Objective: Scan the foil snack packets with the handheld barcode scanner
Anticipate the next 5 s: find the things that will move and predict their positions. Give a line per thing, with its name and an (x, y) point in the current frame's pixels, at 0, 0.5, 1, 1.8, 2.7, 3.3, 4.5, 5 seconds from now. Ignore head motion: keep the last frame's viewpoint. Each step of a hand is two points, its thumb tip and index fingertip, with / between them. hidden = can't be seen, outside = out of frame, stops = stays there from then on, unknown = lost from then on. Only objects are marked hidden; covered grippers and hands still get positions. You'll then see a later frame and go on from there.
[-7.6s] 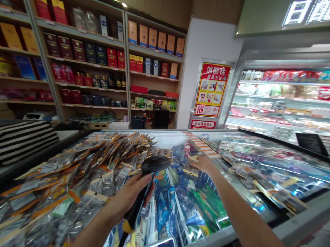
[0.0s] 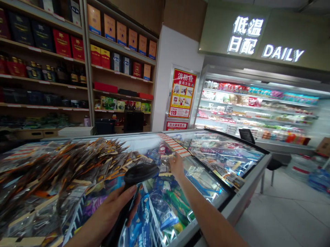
black and yellow barcode scanner: (128, 200) (132, 196) (136, 197) (132, 206) (130, 201) (130, 199) (129, 205) (128, 202)
foil snack packet: hidden hidden (196, 151) (174, 161) (171, 162) (169, 165) hidden hidden
foil snack packet: hidden hidden hidden hidden hidden hidden (170, 161) (162, 159)
left hand: (139, 186)/(139, 201) (140, 188)/(140, 208) (142, 190)/(141, 209) (143, 190)/(142, 206) (139, 187)/(140, 201) (141, 187)/(140, 205) (139, 188)/(141, 200) (137, 188)/(140, 203)

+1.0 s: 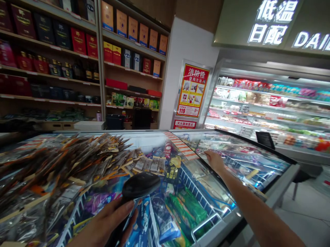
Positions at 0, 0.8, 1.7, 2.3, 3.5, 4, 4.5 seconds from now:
black and yellow barcode scanner: (128, 209) (120, 223) (118, 216) (119, 214) (116, 222) (115, 220) (116, 209)
foil snack packet: (204, 155) (177, 169) (173, 169) (171, 172) hidden hidden hidden
foil snack packet: hidden hidden hidden hidden (174, 165) (165, 161) (158, 158)
left hand: (135, 201)/(133, 225) (135, 203)/(134, 223) (131, 199)/(132, 215) (133, 199)/(131, 222) (130, 201)/(133, 216) (128, 202)/(130, 220) (127, 199)/(129, 214)
right hand: (206, 157)/(201, 155) (183, 164)/(184, 160) (173, 164)/(174, 155) (221, 171)/(224, 169) (174, 165)/(177, 159) unknown

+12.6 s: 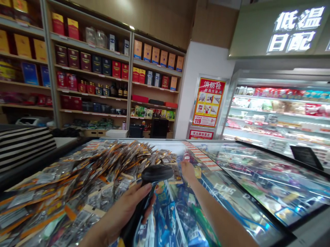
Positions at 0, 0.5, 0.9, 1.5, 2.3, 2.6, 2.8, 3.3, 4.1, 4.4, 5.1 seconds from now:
black and yellow barcode scanner: (143, 199) (144, 205) (138, 200) (149, 209) (154, 206) (153, 207) (153, 211) (152, 210) (144, 205) (143, 205) (146, 208)
foil snack packet: hidden hidden (171, 165) (192, 171) (192, 169) (192, 170) (194, 172) (197, 173) (218, 173) (219, 174) (221, 176)
left hand: (153, 184)/(156, 193) (153, 185)/(155, 198) (147, 181)/(149, 195) (160, 190)/(160, 206) (160, 194)/(165, 205) (158, 192)/(164, 206) (163, 197)/(163, 212) (162, 196)/(160, 215) (156, 188)/(155, 206) (155, 189)/(154, 204) (157, 194)/(158, 205)
right hand: (180, 162)/(178, 163) (182, 164)/(183, 161) (171, 161)/(172, 161) (197, 174)/(194, 169) (196, 173)/(194, 169) (196, 174)/(193, 170) (198, 172)/(195, 169) (205, 171)/(199, 167) (226, 174)/(225, 170) (215, 169)/(215, 167) (191, 170)/(191, 168)

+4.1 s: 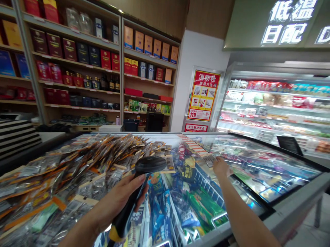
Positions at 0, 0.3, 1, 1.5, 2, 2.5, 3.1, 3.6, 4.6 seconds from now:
black and yellow barcode scanner: (136, 191) (134, 191) (136, 193) (138, 195) (131, 194) (129, 192) (135, 196) (135, 196) (136, 199)
foil snack packet: hidden hidden (180, 157) (181, 157) (207, 160) (206, 164) (206, 164) (206, 164) hidden
foil snack packet: hidden hidden hidden hidden hidden hidden (189, 161) (177, 173) (187, 163)
left hand: (147, 175)/(146, 191) (147, 176)/(146, 190) (147, 180)/(150, 191) (147, 182)/(149, 195) (143, 175)/(144, 191) (141, 174)/(141, 191) (146, 181)/(148, 196) stops
right hand: (218, 162)/(217, 158) (207, 158)/(208, 156) (185, 160)/(184, 158) (187, 158)/(185, 155) (210, 160)/(212, 158) (164, 152)/(172, 154) (195, 161)/(192, 155) (175, 167)/(181, 168) (189, 156)/(188, 159)

